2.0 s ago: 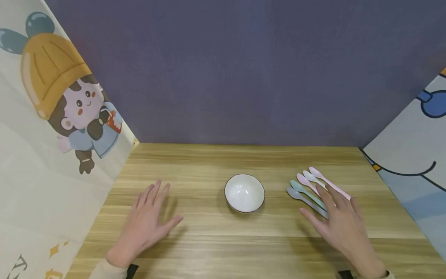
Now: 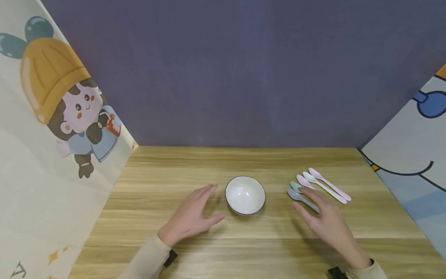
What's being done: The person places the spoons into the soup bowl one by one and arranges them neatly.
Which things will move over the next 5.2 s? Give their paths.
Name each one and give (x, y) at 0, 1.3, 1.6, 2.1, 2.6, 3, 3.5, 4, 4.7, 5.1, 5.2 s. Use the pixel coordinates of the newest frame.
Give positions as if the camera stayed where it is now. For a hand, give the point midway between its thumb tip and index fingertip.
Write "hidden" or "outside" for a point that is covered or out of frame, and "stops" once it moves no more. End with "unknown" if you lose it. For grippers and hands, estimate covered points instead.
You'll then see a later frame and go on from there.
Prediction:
left hand: (221, 201) (234, 200) stops
right hand: (298, 199) (320, 181) (323, 179) (331, 177) (332, 178) (329, 180) stops

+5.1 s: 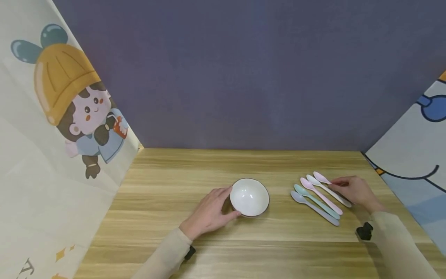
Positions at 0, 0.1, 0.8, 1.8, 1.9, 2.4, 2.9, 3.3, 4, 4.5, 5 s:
pink plastic spoon: (332, 186) (332, 186) (328, 186) (312, 194) (311, 194) (307, 196) (301, 198) (296, 198) (287, 194) (278, 194) (273, 195)
right hand: (335, 186) (335, 186) (329, 187) (314, 195) (313, 195) (308, 197) (301, 199) (296, 200) (286, 197) (275, 198) (269, 199)

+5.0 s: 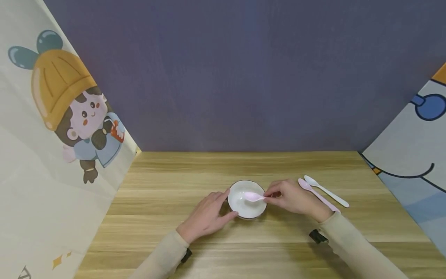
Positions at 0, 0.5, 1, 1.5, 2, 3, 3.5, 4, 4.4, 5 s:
pink plastic spoon: (268, 198) (267, 199) (264, 199) (263, 200) (259, 200) stops
right hand: (266, 202) (265, 202) (263, 203) (262, 204) (261, 203) (268, 198) (273, 192) (283, 188) (290, 186) (299, 184)

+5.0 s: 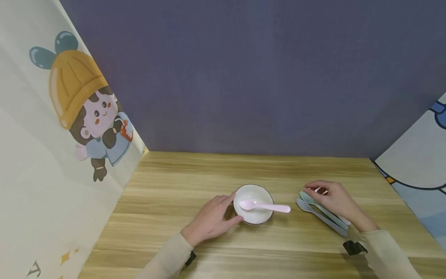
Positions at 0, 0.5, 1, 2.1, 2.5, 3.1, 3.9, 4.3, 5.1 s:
white plastic spoon: (343, 201) (343, 201) (343, 201) (343, 201) (343, 201) (328, 205) (330, 208) (329, 207) (326, 207)
right hand: (308, 190) (314, 192) (318, 191) (329, 198) (334, 199) (333, 202) stops

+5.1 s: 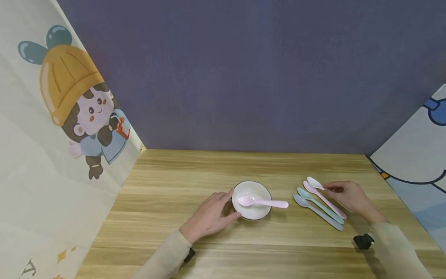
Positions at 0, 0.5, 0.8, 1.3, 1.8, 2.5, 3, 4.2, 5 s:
white plastic spoon: (328, 191) (323, 192) (320, 192) (315, 193) (312, 191) (306, 191) (300, 192) (287, 194) (278, 196)
right hand: (327, 192) (322, 191) (318, 192) (314, 194) (311, 192) (305, 192) (299, 193) (286, 196) (277, 199)

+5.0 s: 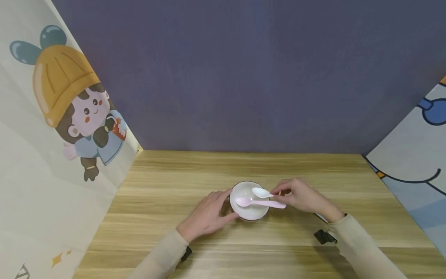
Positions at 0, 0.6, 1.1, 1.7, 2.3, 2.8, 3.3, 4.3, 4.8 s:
white plastic spoon: (276, 196) (270, 195) (265, 197) (264, 200) (262, 195) stops
left hand: (237, 203) (244, 204) (243, 203) (243, 203) (242, 197) stops
right hand: (274, 199) (269, 198) (263, 201) (261, 203) (259, 196) (267, 188) (284, 184) (302, 187) (309, 187)

